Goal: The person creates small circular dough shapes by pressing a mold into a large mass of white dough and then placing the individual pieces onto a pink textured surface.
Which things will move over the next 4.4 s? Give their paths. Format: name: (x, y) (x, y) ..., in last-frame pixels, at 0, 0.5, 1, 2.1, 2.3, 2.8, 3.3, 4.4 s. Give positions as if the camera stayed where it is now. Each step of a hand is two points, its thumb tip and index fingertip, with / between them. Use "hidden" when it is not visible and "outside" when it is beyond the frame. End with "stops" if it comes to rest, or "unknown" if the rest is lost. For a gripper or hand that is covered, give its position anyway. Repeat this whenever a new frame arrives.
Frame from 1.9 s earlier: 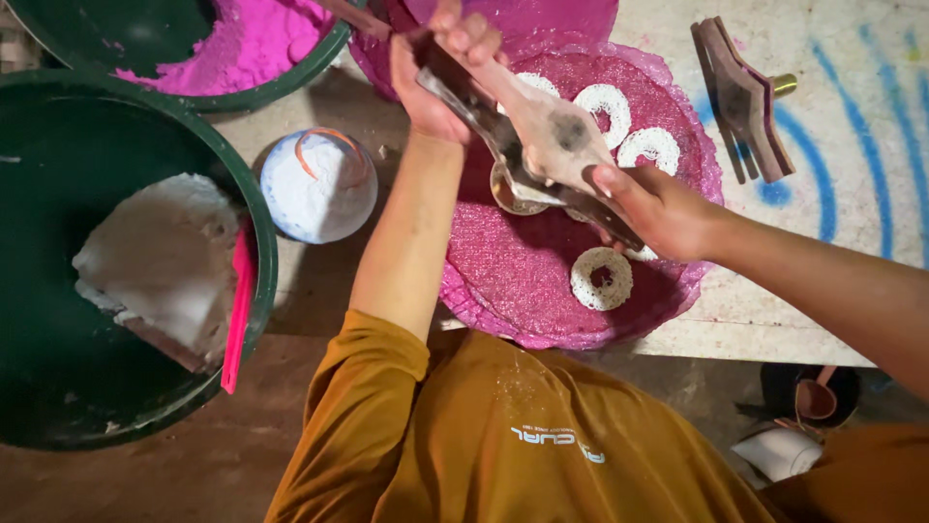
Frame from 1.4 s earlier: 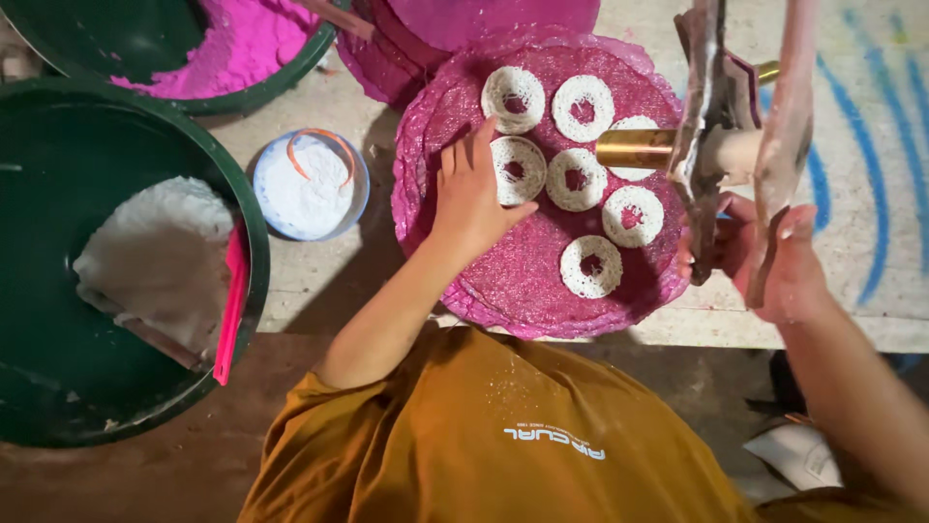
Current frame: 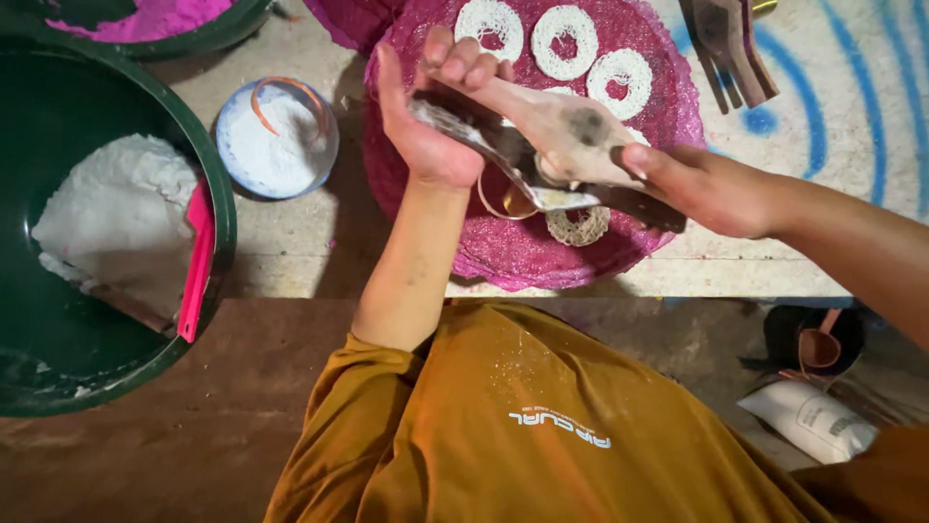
wooden press with brass nozzle (white dough): (559, 142) (552, 137) (544, 147) (687, 112) (637, 123) (449, 139) (440, 144) hidden
thin pale ring mold: (508, 193) (508, 193) (508, 193) (438, 172) (439, 173) (434, 188) (434, 188) (439, 170)
left hand: (377, 48)/(432, 68) (394, 55)/(431, 78) (370, 61)/(414, 88) (459, 206)/(404, 143) (468, 212)/(404, 142) (320, 44)/(355, 68) (317, 76)/(344, 102) (468, 213)/(400, 124)
right hand: (628, 153)/(639, 204) (612, 141)/(639, 185) (585, 159)/(609, 197) (824, 148)/(704, 166) (795, 146)/(681, 172) (538, 124)/(565, 184) (509, 129)/(553, 168) (679, 96)/(639, 151)

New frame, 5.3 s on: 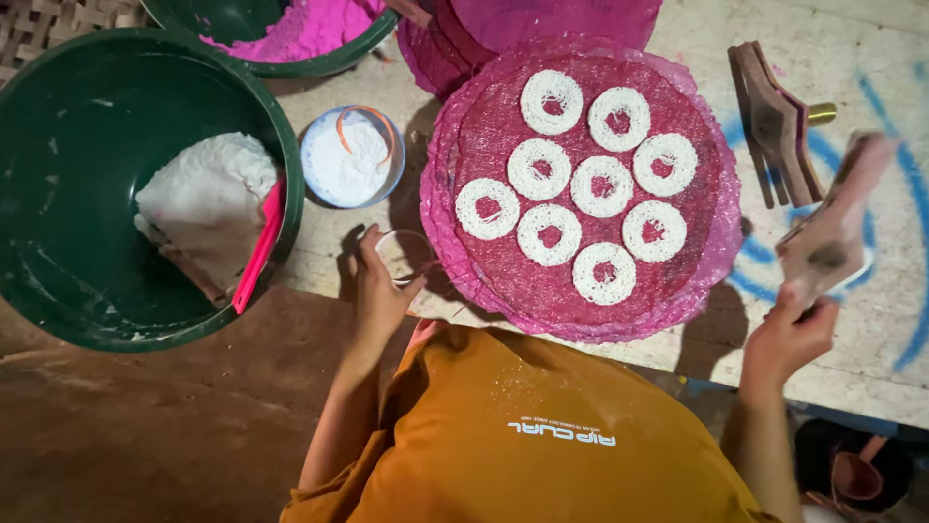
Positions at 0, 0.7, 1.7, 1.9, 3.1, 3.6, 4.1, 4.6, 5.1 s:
wooden press with brass nozzle (white dough): (830, 244) (572, 171) stops
wooden press with brass nozzle (pink dough): (777, 123) (777, 123) (444, 347) (282, 365) outside outside outside (30, 10) (36, 51)
thin pale ring mold: (402, 259) hidden hidden hidden (235, 311) stops
long wooden spatula: (411, 10) (411, 10) (411, 10) (411, 10) (254, 41) (275, 58) (248, 55) (274, 76) (315, 48)
left hand: (425, 283)/(374, 227) (394, 212)/(368, 179) (435, 359)/(473, 287) (271, 391)/(299, 334) (38, 72)/outside (87, 95)/(45, 48) (46, 70)/outside (113, 56)/outside (122, 105)/(51, 40)
right hand: (789, 286)/(793, 302) (782, 227)/(852, 215) (517, 339)/(490, 244) (362, 354)/(386, 320) (204, 36)/(202, 26) (229, 70)/(174, 24) (229, 118)/(199, 71) (219, 117)/(203, 93) (146, 82)/(148, 69)

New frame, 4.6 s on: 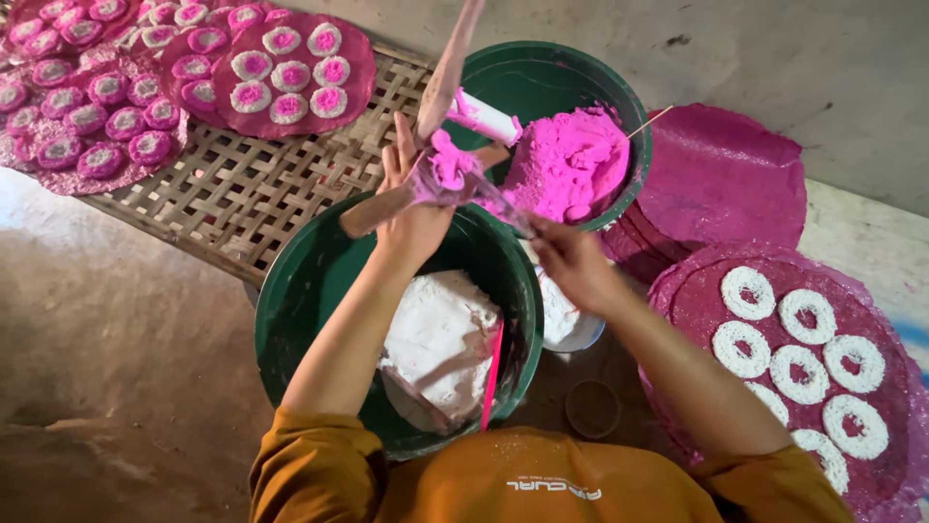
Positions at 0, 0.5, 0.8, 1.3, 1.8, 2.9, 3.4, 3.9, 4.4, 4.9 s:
wooden press with brass nozzle (pink dough): (433, 153) (454, 184) (341, 169) (545, 208) (709, 352) (783, 328) (770, 327) (823, 303) (800, 299) (819, 264)
long wooden spatula: (508, 208) (560, 195) (537, 185) (703, 159) stops
left hand: (454, 186)/(436, 144) (472, 224)/(454, 176) (362, 187)/(341, 183) (531, 299)/(543, 277) (728, 390)/(723, 354) (729, 223)/(789, 215) (694, 224)/(724, 232) (780, 195)/(807, 197) (763, 185)/(791, 202) (790, 144)/(823, 167)
right hand: (533, 242)/(519, 222) (536, 218)/(524, 206) (568, 207)/(549, 189) (674, 186)/(629, 104) (896, 408)/outside (901, 357)/(829, 393) (866, 351)/(842, 399) outside/(882, 340) (885, 326)/(860, 373) (916, 297)/(888, 343)

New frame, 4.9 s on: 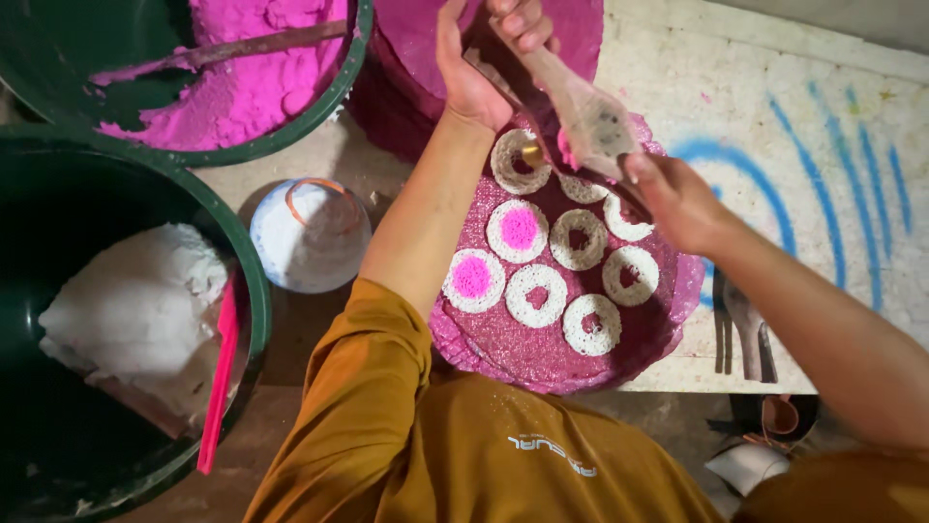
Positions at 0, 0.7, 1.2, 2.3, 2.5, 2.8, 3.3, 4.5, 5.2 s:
wooden press with brass nozzle (pink dough): (578, 128) (609, 171) (612, 179) (585, 199) (612, 218) (644, 233) (637, 222) (688, 199) (517, 510)
left hand: outside/(500, 14) (512, 42)/(537, 62) (515, 62)/(539, 85) (478, 90)/(508, 118) (512, 96)/(534, 120) (552, 119)/(566, 139) (549, 102)/(571, 131) (611, 157)/(630, 183) outside/(560, 499)
right hand: (632, 158)/(628, 206) (675, 196)/(642, 234) (655, 205)/(652, 257) (630, 232)/(622, 242) (661, 248)/(658, 288) (694, 261)/(693, 294) (689, 246)/(676, 270) (733, 246)/(710, 266) outside/(628, 430)

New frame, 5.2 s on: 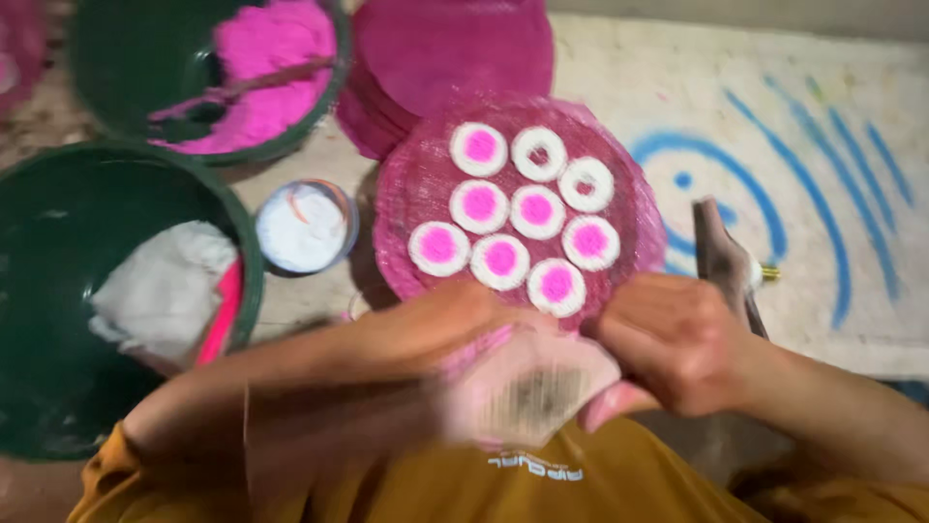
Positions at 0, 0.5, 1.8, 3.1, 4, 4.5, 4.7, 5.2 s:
wooden press with brass nozzle (pink dough): (508, 389) (279, 442) (103, 246) outside (2, 64) outside (27, 153) (5, 167)
long wooden spatula: (244, 89) (244, 89) (244, 89) (224, 65) (220, 151) (231, 112) (217, 96) (216, 123)
left hand: (501, 434)/(542, 372) (257, 440)/(304, 389) (105, 302)/(113, 281) (32, 158)/(32, 151) (48, 80)/(39, 80) outside (75, 191)/(25, 126) (57, 209)/(27, 164)
right hand: (585, 413)/(606, 324) (299, 454)/(335, 408) (109, 201)/(58, 228) (209, 58)/(198, 68) (170, 147)/(158, 141) (137, 111)/(126, 103) (98, 139)/(60, 124) (54, 171)/(20, 156)

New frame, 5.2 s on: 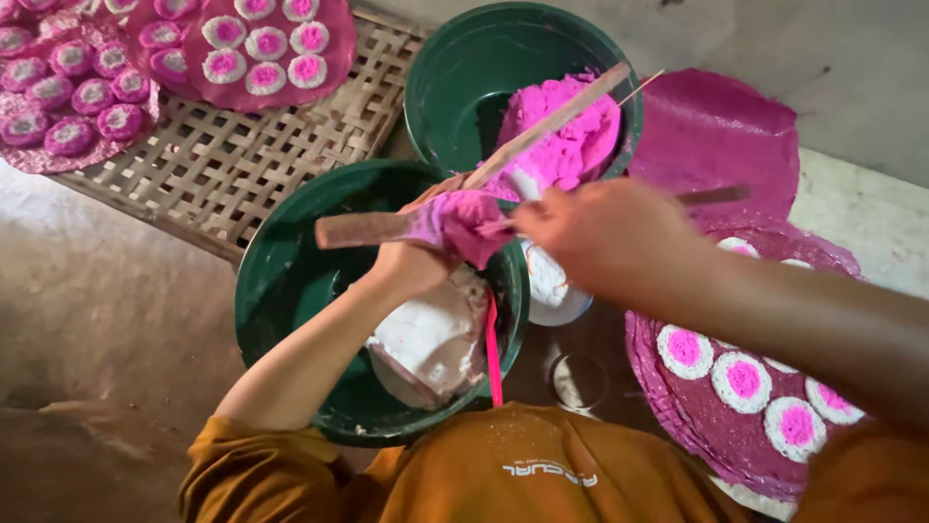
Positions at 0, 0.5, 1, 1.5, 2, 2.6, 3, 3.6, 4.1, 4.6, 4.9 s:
wooden press with brass nozzle (pink dough): (457, 203) (456, 204) (447, 192) (406, 131) (421, 111) (554, 151) (739, 324) (923, 350) outside outside outside
long wooden spatula: (610, 211) (592, 231) (597, 222) (491, 192) (495, 188) (525, 133) (525, 133) hidden hidden hidden hidden
round pink mesh mat with dough rings: (755, 360) (755, 360) (755, 360) (755, 360) (755, 360) (755, 360) (755, 360) (828, 326) (754, 320) (896, 326) (896, 326)
left hand: (474, 246)/(474, 206) (462, 237)/(463, 182) (460, 216)/(458, 156) (440, 166)/(406, 100) (443, 121)/(421, 70) (522, 232)/(537, 217) (695, 360)/(705, 309) (794, 358)/(805, 294) (655, 346)/(637, 301) (865, 218)/(901, 221) (905, 285)/outside
right hand: (574, 240)/(540, 217) (553, 246)/(540, 225) (548, 231)/(537, 205) (494, 221)/(487, 171) (505, 201)/(499, 168) (609, 125)/(612, 63) (885, 408)/outside outside/(918, 379) outside outside outside

